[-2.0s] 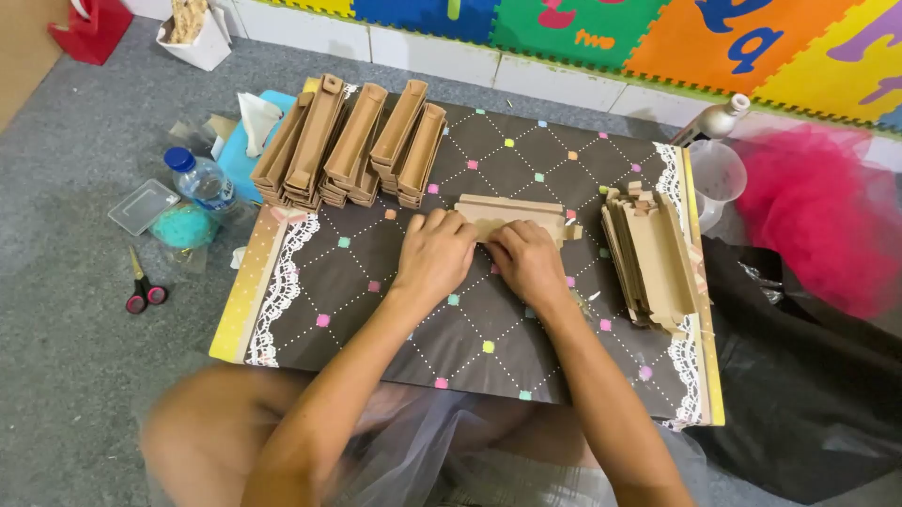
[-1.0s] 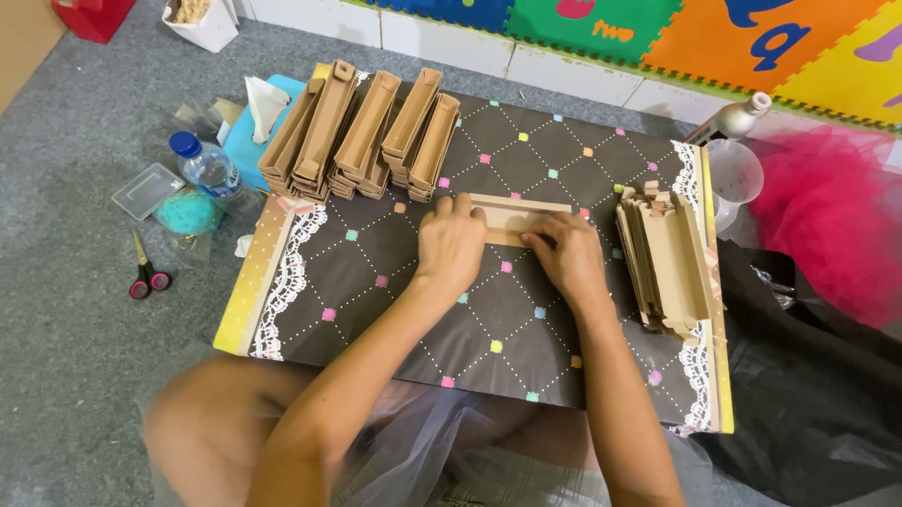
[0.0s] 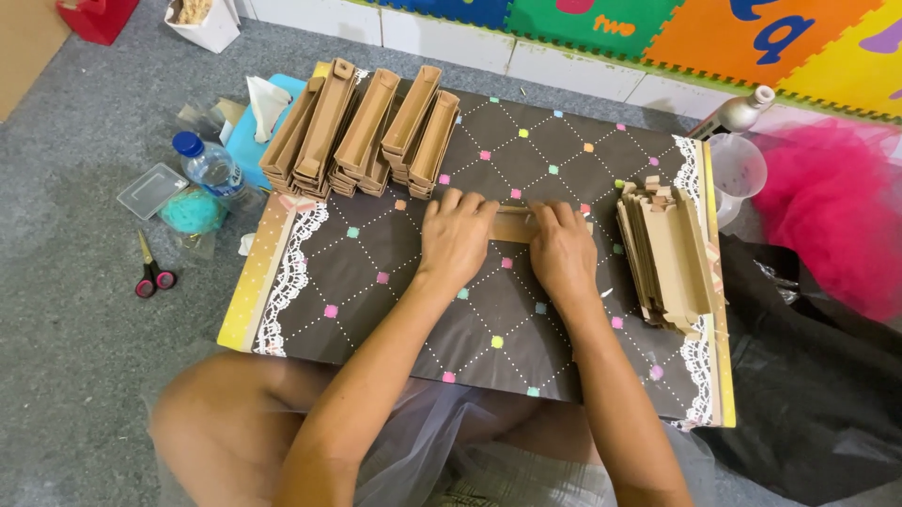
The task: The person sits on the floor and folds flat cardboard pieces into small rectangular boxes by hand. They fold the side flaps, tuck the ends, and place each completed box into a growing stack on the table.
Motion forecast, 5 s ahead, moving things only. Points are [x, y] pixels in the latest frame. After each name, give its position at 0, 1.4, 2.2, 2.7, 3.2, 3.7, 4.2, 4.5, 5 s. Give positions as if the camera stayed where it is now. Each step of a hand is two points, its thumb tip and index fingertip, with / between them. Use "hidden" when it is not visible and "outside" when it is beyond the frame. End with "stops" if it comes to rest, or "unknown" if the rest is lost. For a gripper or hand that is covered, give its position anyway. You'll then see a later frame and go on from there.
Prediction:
brown cardboard box piece: [513, 224] [515, 223] [517, 235] [517, 239] [516, 235] [517, 231] [508, 253] [514, 272] [513, 282]
left hand: [482, 223]/[493, 210] [497, 240]/[504, 232] [496, 243]/[497, 242] [501, 243]/[500, 239] [499, 243]/[496, 238] [500, 246]/[509, 230] [511, 267]/[520, 229] [509, 244]/[517, 235] [511, 248]/[516, 222]
right hand: [544, 237]/[535, 208] [520, 250]/[524, 236] [530, 231]/[537, 223] [529, 243]/[536, 239] [524, 248]/[531, 241] [535, 237]/[543, 226] [526, 231]/[536, 212] [525, 239]/[531, 216] [523, 246]/[525, 226]

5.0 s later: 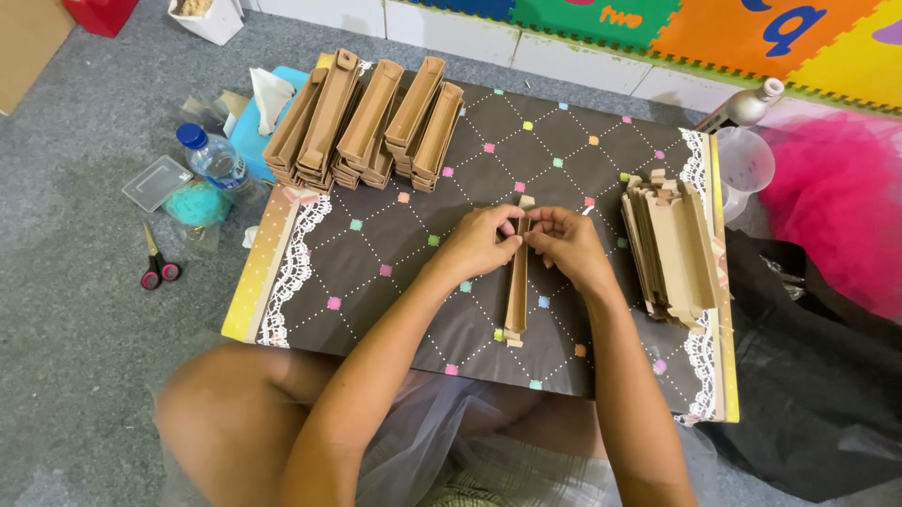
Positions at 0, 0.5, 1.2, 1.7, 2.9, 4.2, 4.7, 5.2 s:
brown cardboard box piece: [517, 276] [518, 285] [517, 292] [519, 294] [519, 238] [510, 271] [514, 278] [513, 285]
left hand: [515, 242]/[521, 215] [515, 248]/[518, 223] [514, 255]/[519, 229] [516, 256]/[520, 229] [511, 241]/[510, 240] [508, 244]/[515, 224] stops
right hand: [527, 240]/[529, 220] [526, 241]/[530, 217] [520, 237]/[526, 232] [530, 238]/[530, 233] [523, 247]/[525, 239] [528, 235]/[528, 221] [527, 239]/[528, 217] [525, 236]/[525, 229]

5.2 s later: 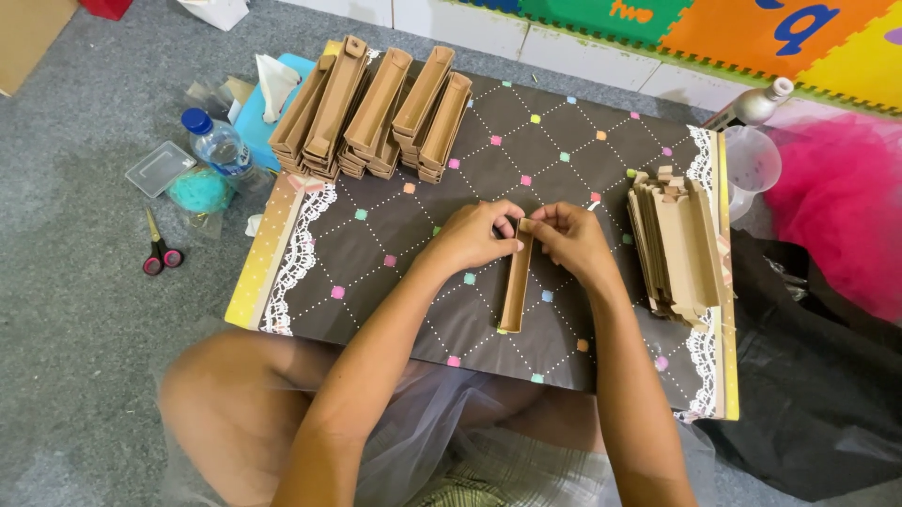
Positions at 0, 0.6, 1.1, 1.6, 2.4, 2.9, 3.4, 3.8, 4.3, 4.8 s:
brown cardboard box piece: [517, 277] [518, 280] [518, 278] [512, 270] [523, 229] [528, 222] [522, 224] [524, 221] [519, 230] [521, 232]
left hand: [516, 250]/[521, 221] [519, 251]/[526, 226] [517, 247]/[526, 223] [503, 226]/[511, 217] [514, 235]/[511, 233] [511, 231]/[511, 230] [514, 245]/[515, 226] [507, 233]/[518, 210] stops
right hand: [530, 229]/[531, 222] [533, 233]/[534, 229] [536, 230]/[530, 222] [507, 246]/[524, 215] [526, 238]/[528, 232] [537, 234]/[542, 230] [544, 225]/[547, 211] [539, 232]/[542, 226] [524, 236]/[526, 231] [523, 240]/[527, 231]

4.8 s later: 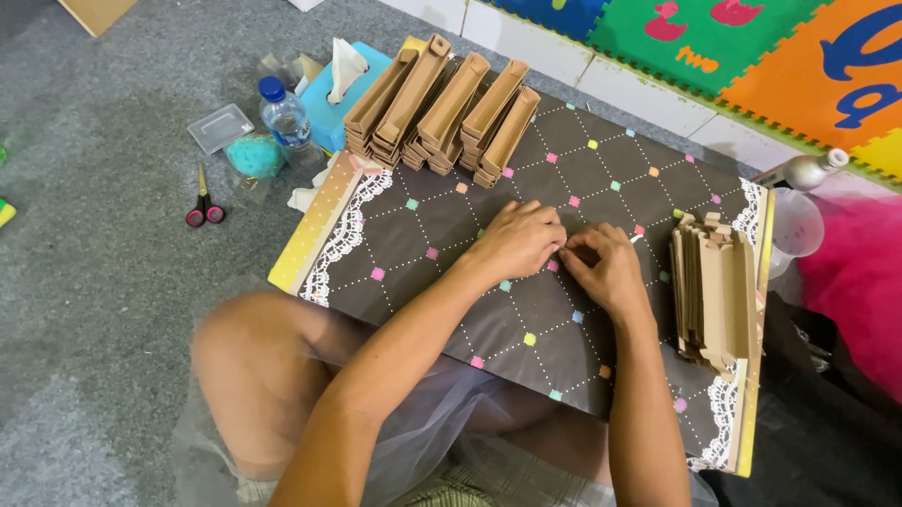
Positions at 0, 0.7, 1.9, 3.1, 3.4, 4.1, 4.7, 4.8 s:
brown cardboard box piece: [562, 249] [564, 244] [560, 227] [567, 234] [563, 238] [536, 236] [551, 220] [552, 219]
left hand: [555, 248]/[553, 248] [545, 242]/[543, 243] [556, 243]/[559, 237] [539, 241]/[536, 239] [549, 246]/[551, 242] [549, 251]/[551, 249] [551, 251]/[558, 246] [548, 248]/[557, 243]
right hand: [563, 257]/[569, 250] [579, 252]/[583, 244] [561, 262]/[575, 260] [584, 251]/[586, 243] [571, 255]/[574, 248] [577, 261]/[577, 248] [564, 272]/[567, 265] [563, 273]/[566, 266]

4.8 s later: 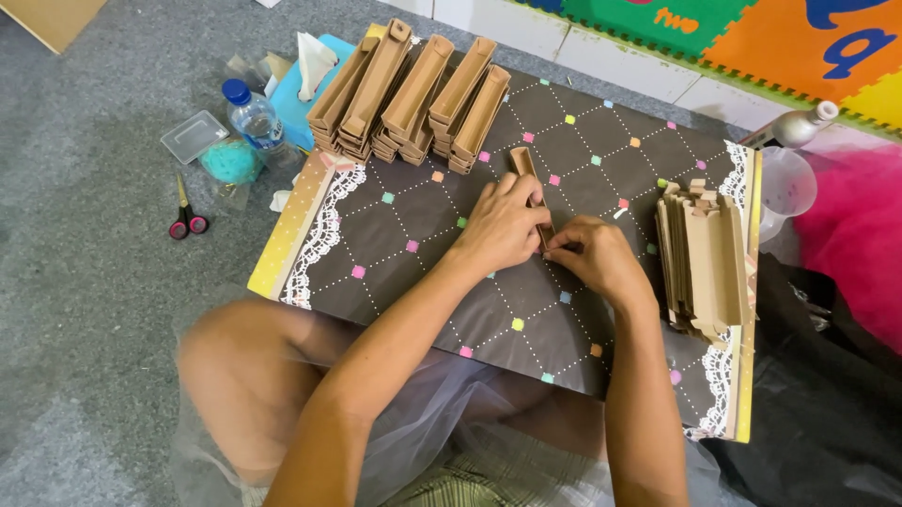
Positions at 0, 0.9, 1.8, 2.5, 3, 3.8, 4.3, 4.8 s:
brown cardboard box piece: [536, 201] [567, 188] [492, 107] [483, 106] stops
brown cardboard box piece: [713, 263] [713, 263] [713, 263] [716, 247] [735, 187] [548, 191] [544, 192] [542, 212]
left hand: [532, 232]/[540, 226] [526, 213]/[535, 208] [521, 167]/[506, 138] [646, 264]/[668, 252] [616, 211]/[639, 197] [538, 242]/[531, 207] [538, 246]/[528, 207] [514, 239]/[511, 228]
right hand: [548, 256]/[550, 248] [564, 222]/[575, 216] [593, 206]/[603, 206] [690, 250]/[694, 244] [716, 216]/[711, 210] [550, 225]/[555, 209] [561, 229]/[565, 225] [555, 247]/[556, 241]

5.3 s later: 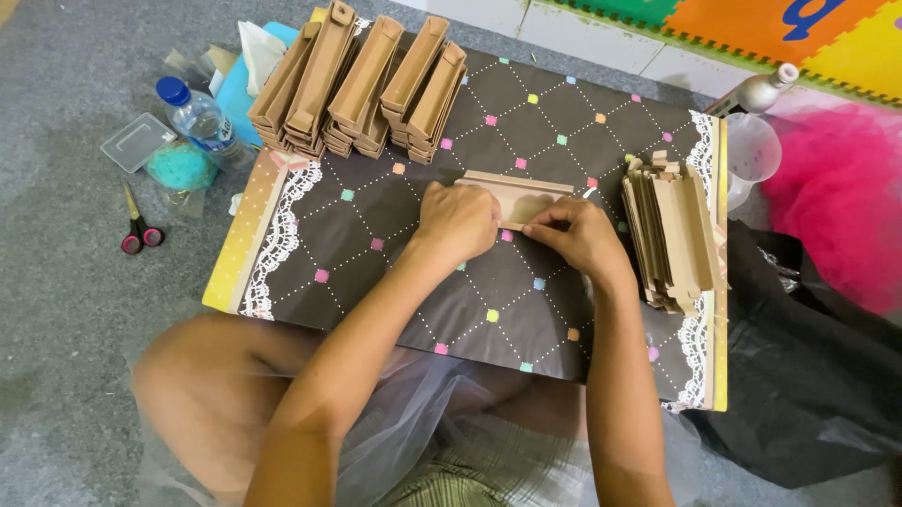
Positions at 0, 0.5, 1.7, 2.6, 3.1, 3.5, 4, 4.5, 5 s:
brown cardboard box piece: [514, 201] [518, 203] [522, 202] [512, 199] [509, 190] [509, 188] [517, 214] [519, 219] [512, 212]
left hand: [489, 220]/[490, 230] [490, 212]/[496, 219] [495, 215]/[496, 198] [503, 218]/[509, 199] [512, 226]/[507, 184] [508, 224]/[510, 188] [504, 218]/[499, 217] [511, 225]/[506, 220] [501, 217]/[501, 218]
right hand: [527, 233]/[529, 228] [530, 224]/[533, 212] [538, 217]/[550, 193] [518, 210]/[521, 203] [515, 212]/[514, 194] [525, 208]/[525, 204] [533, 207]/[533, 200] [533, 221]/[541, 218] [521, 227]/[525, 220]

